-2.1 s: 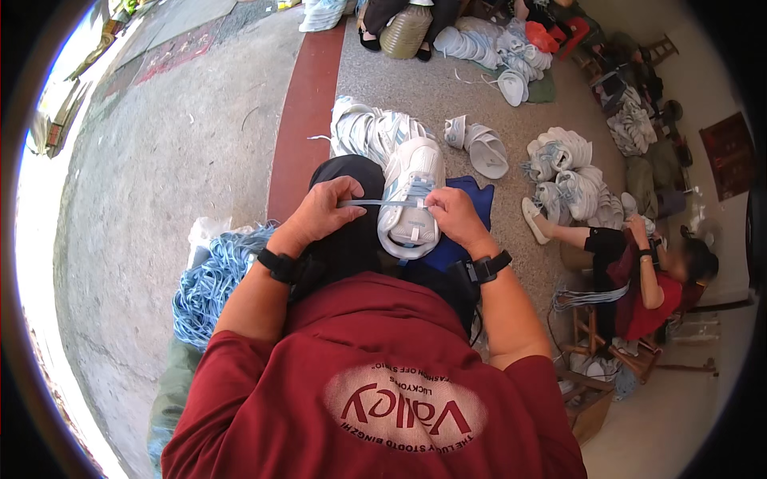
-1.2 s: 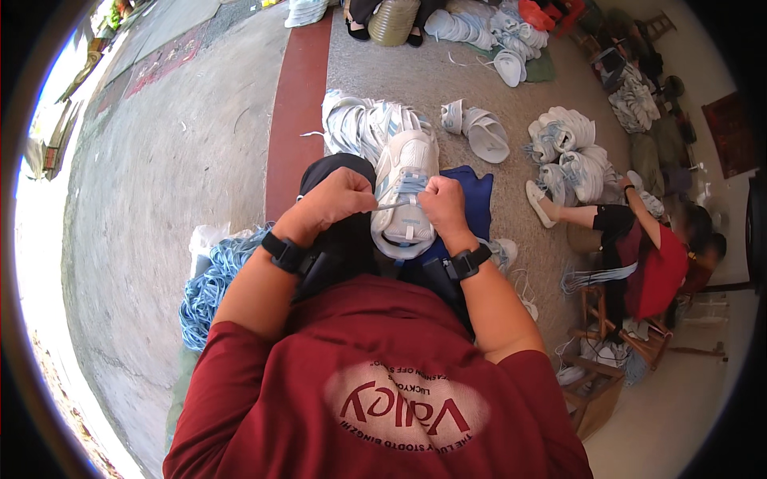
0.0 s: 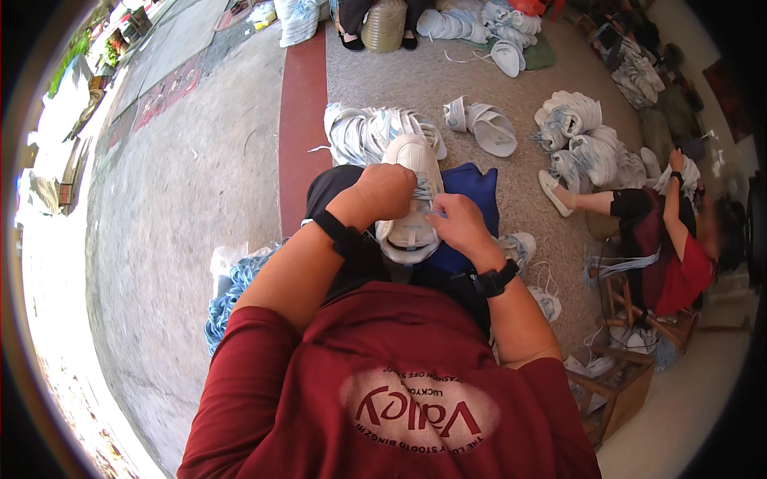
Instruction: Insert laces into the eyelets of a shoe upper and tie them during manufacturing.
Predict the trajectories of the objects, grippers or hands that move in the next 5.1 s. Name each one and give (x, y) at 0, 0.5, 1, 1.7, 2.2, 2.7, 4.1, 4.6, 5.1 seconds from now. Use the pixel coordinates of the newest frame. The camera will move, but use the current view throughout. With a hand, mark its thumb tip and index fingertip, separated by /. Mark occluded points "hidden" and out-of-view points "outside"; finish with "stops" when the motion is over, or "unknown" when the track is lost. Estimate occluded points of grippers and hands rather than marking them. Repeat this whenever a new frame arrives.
stack of white shoe uppers with blue laces: (411, 198) (409, 196) (411, 194) (405, 192) (405, 192) (405, 192) (400, 193) (400, 190) (403, 181)
light blue shoelace: (422, 192) (421, 194) (414, 192) (409, 193) (407, 191) (404, 189) (408, 191) (411, 190) (411, 183)
left hand: (399, 196)/(395, 195) (400, 209)/(397, 206) (397, 209)/(395, 207) (252, 242)/(252, 232) (209, 277)/(208, 278) (222, 301)/(217, 305) (374, 202)/(369, 207) (410, 224)/(406, 225) (420, 206)/(416, 205)
right hand: (429, 217)/(438, 214) (453, 205)/(450, 202) (437, 204)/(440, 209) (534, 250)/(532, 253) (530, 322)/(526, 326) (523, 325)/(523, 326) (426, 196)/(437, 204) (423, 213)/(428, 204) (429, 205)/(431, 206)

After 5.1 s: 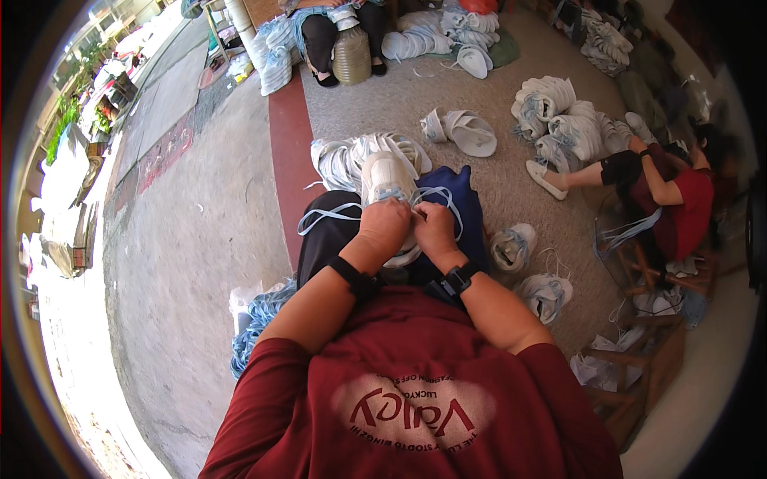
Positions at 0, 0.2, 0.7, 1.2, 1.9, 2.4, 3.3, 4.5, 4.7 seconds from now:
left hand: (403, 214)/(400, 215) (368, 249)/(364, 246) (369, 210)/(369, 207) (383, 211)/(375, 208) (367, 222)/(365, 215) (397, 222)/(394, 221) (392, 225)/(393, 224) (368, 205)/(366, 208) (366, 213)/(369, 221)
right hand: (412, 212)/(414, 213) (412, 213)/(412, 208) (393, 226)/(387, 214) (399, 221)/(390, 210) (380, 223)/(380, 221) (452, 237)/(451, 245) (527, 275)/(527, 284) (416, 205)/(415, 209) (415, 205)/(418, 213)

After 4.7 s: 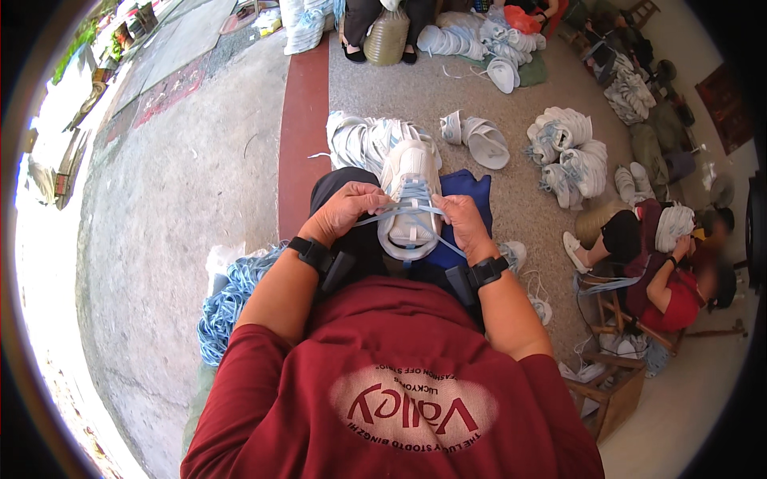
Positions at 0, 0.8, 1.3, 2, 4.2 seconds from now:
left hand: (386, 198)/(387, 206) (351, 207)/(345, 202) (308, 225)/(304, 230) (205, 230)/(205, 230) (399, 214)/(394, 217)
right hand: (433, 201)/(433, 209) (471, 229)/(472, 236) (497, 245)/(498, 250) (588, 266)/(589, 274) (426, 220)/(428, 217)

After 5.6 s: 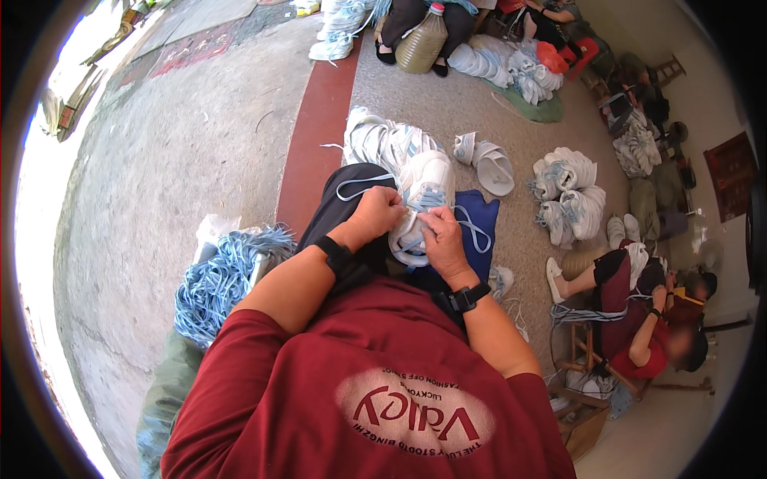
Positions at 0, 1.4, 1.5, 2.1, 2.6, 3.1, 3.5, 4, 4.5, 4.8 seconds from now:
left hand: (405, 209)/(399, 213) (429, 228)/(419, 221) (434, 237)/(421, 228) (309, 202)/(308, 205) (270, 209)/(263, 207) (405, 239)/(400, 240) (418, 231)/(422, 229) (417, 231)/(412, 235) (420, 224)/(418, 227) (428, 228)/(424, 229)
right hand: (425, 228)/(421, 214) (467, 264)/(465, 269) (466, 268)/(464, 273) (498, 276)/(501, 273) (528, 282)/(527, 280) (443, 224)/(449, 232) (439, 221)/(446, 230) (435, 225)/(438, 228) (431, 235)/(435, 229) (438, 231)/(440, 226)

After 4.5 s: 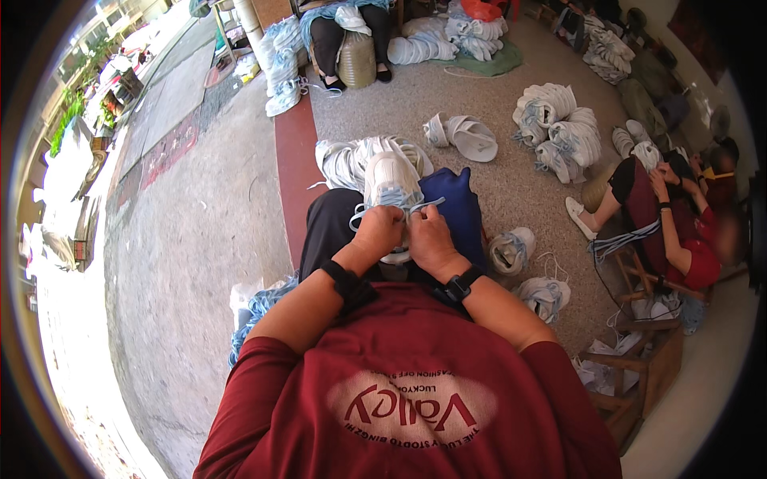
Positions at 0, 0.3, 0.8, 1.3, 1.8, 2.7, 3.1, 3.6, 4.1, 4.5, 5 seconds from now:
stack of white shoe uppers with blue laces: (393, 201) (395, 202) (395, 204) (401, 203) (403, 203) (405, 201) (406, 202) (408, 211) (415, 210) (406, 217) (385, 217)
light blue shoelace: (394, 200) (397, 199) (389, 206) (397, 206) (401, 205) (403, 206) (400, 203) (414, 200) (410, 198) (408, 196) (412, 208)
left hand: (397, 224)/(398, 227) (408, 224)/(406, 227) (355, 237)/(348, 244) (377, 219)/(375, 218) (380, 220)/(376, 222) (374, 230)/(370, 205) (379, 226)/(368, 195) (340, 196)/(341, 192) (350, 200)/(352, 199) (356, 213)/(364, 218) (361, 216)/(370, 213)
right hand: (412, 229)/(415, 223) (418, 223)/(418, 218) (397, 227)/(398, 223) (394, 237)/(394, 233) (395, 230)/(391, 223) (410, 270)/(414, 266) (401, 263)/(400, 252) (412, 264)/(410, 247) (425, 249)/(419, 235) (393, 261)/(395, 239) (393, 278)/(390, 255)

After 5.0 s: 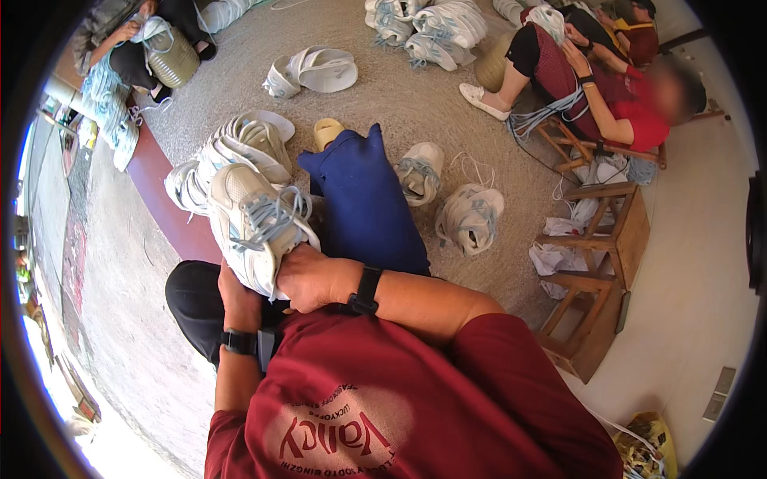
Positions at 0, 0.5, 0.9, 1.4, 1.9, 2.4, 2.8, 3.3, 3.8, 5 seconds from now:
stack of white shoe uppers with blue laces: (258, 228) (438, 107) (422, 181) (428, 175) (430, 170) (445, 165) (445, 165) (445, 165) (445, 165) hidden
light blue shoelace: (272, 217) (480, 113) hidden hidden hidden hidden hidden hidden hidden hidden
small stack of unlaced white shoe uppers: (312, 72) (312, 72) (312, 72) (312, 72) (312, 72) (312, 72) (312, 72) (306, 79) (295, 78) (166, 334)
left hand: (232, 249)/(240, 236) (234, 227)/(220, 212) (245, 229)/(248, 222) (254, 226)/(259, 225) (259, 220)/(260, 222) (271, 232)/(271, 228) (244, 227)/(253, 226) (237, 219)/(245, 222) (255, 218)/(263, 214) (219, 385)/(140, 325)
right hand: (298, 306)/(280, 282) (424, 170)/(431, 161) (418, 211)/(421, 203) (416, 210)/(421, 192) (435, 205)/(440, 201) (370, 92)/(381, 90) (297, 71)/(309, 62) (279, 82)/(289, 84) (279, 88)/(281, 85) (169, 332)/(190, 327)

